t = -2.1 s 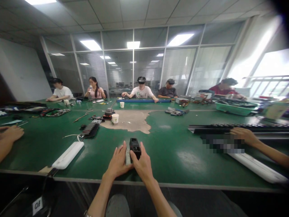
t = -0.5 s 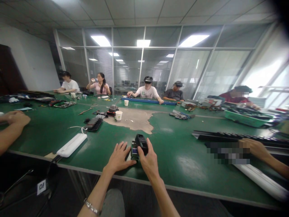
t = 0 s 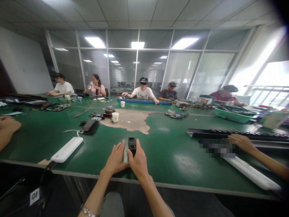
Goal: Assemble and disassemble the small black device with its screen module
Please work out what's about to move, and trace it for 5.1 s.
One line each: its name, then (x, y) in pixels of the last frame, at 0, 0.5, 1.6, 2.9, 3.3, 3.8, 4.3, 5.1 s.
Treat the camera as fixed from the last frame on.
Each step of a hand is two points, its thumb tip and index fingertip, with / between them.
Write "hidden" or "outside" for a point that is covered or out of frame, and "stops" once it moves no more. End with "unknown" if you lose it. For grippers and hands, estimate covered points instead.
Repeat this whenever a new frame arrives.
black device casing: (132, 145) (133, 149) (146, 151) (136, 143) (132, 146) (131, 149) (141, 144) (148, 152)
right hand: (131, 151)/(137, 139) (130, 156)/(140, 145) (144, 155)/(152, 147) (134, 149)/(142, 139) (130, 150)/(138, 140) (128, 156)/(136, 146) (139, 150)/(147, 140) (146, 158)/(154, 148)

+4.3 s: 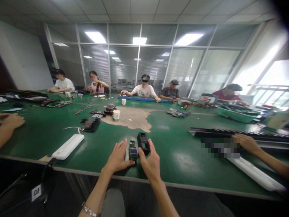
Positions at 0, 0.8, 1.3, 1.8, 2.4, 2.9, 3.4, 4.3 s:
black device casing: (144, 143) (150, 150) (150, 149) (135, 144) (133, 148) (144, 144) (151, 150) (151, 150)
left hand: (134, 163)/(128, 140) (135, 162)/(132, 146) (134, 162)/(133, 148) (130, 160)/(128, 142) (128, 159)/(125, 138) (133, 164)/(126, 138) stops
right hand: (142, 149)/(150, 139) (148, 156)/(157, 146) (150, 153)/(157, 145) (134, 149)/(140, 139) (131, 156)/(140, 145) (143, 148)/(151, 139) (150, 155)/(157, 147) (151, 155)/(158, 147)

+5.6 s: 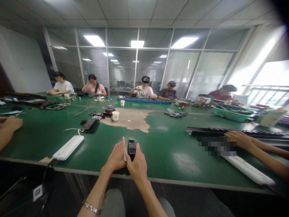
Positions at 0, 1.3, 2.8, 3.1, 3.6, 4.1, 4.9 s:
black device casing: (132, 148) (151, 150) (133, 148) (133, 148) (135, 144) (150, 149) (148, 149)
left hand: (126, 158)/(124, 139) (134, 162)/(126, 138) (129, 158)/(124, 138) (128, 159)/(125, 138) (132, 162)/(124, 138) stops
right hand: (129, 155)/(139, 145) (149, 154)/(157, 146) (132, 153)/(138, 141) (131, 156)/(138, 144) (134, 148)/(142, 138) (149, 153)/(157, 144) (147, 153)/(156, 144)

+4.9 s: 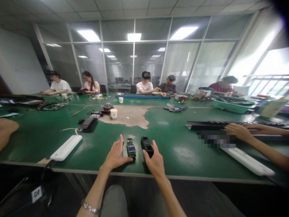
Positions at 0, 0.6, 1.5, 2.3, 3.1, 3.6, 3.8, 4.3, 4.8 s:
black device casing: (147, 146) (130, 144) (131, 143) (147, 146) (140, 141) (129, 141) (129, 145) (129, 146) (145, 144)
left hand: (132, 160)/(122, 136) (128, 157)/(121, 135) (129, 158)/(122, 136) (132, 160)/(122, 136) (131, 159)/(122, 135) (128, 156)/(120, 135) (126, 155)/(120, 135) (122, 150)/(117, 135) (129, 159)/(119, 135)
right hand: (146, 150)/(154, 141) (129, 148)/(138, 137) (129, 148)/(139, 136) (146, 151)/(156, 142) (140, 145)/(150, 136) (128, 147)/(138, 136) (128, 150)/(137, 140) (127, 151)/(136, 141) (144, 147)/(154, 139)

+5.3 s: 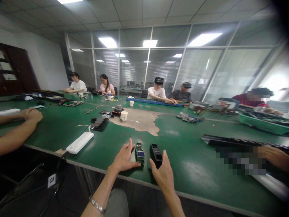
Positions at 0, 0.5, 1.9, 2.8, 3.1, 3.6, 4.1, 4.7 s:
black device casing: (156, 154) (152, 150) (139, 150) (155, 153) (156, 153) (153, 153) (140, 148) (142, 148)
left hand: (140, 167)/(132, 139) (140, 167)/(131, 139) (130, 154)/(129, 138) (140, 168)/(131, 138) (140, 167)/(131, 139) (139, 166)/(131, 139) (137, 164)/(129, 138) (130, 156)/(129, 138)
right hand: (152, 159)/(165, 150) (151, 152)/(161, 145) (137, 156)/(148, 145) (153, 156)/(163, 148) (153, 157)/(163, 149) (151, 155)/(162, 148) (138, 150)/(149, 142) (140, 149)/(151, 142)

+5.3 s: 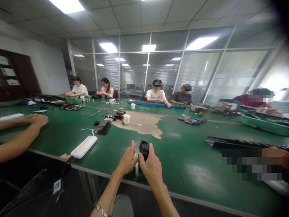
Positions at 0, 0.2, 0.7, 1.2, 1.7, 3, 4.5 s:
black device casing: (144, 149) (144, 152) (145, 154) (146, 151) (162, 157) (160, 158) (145, 153)
left hand: (136, 158)/(134, 141) (136, 159)/(135, 142) (136, 157)/(135, 142) (138, 157)/(135, 142) (146, 173)/(137, 143) (145, 167)/(136, 143) (135, 157)/(135, 143)
right hand: (143, 153)/(152, 143) (143, 155)/(151, 145) (141, 159)/(151, 148) (144, 155)/(152, 146) (160, 160)/(168, 152) (159, 163)/(167, 153) (141, 158)/(152, 148)

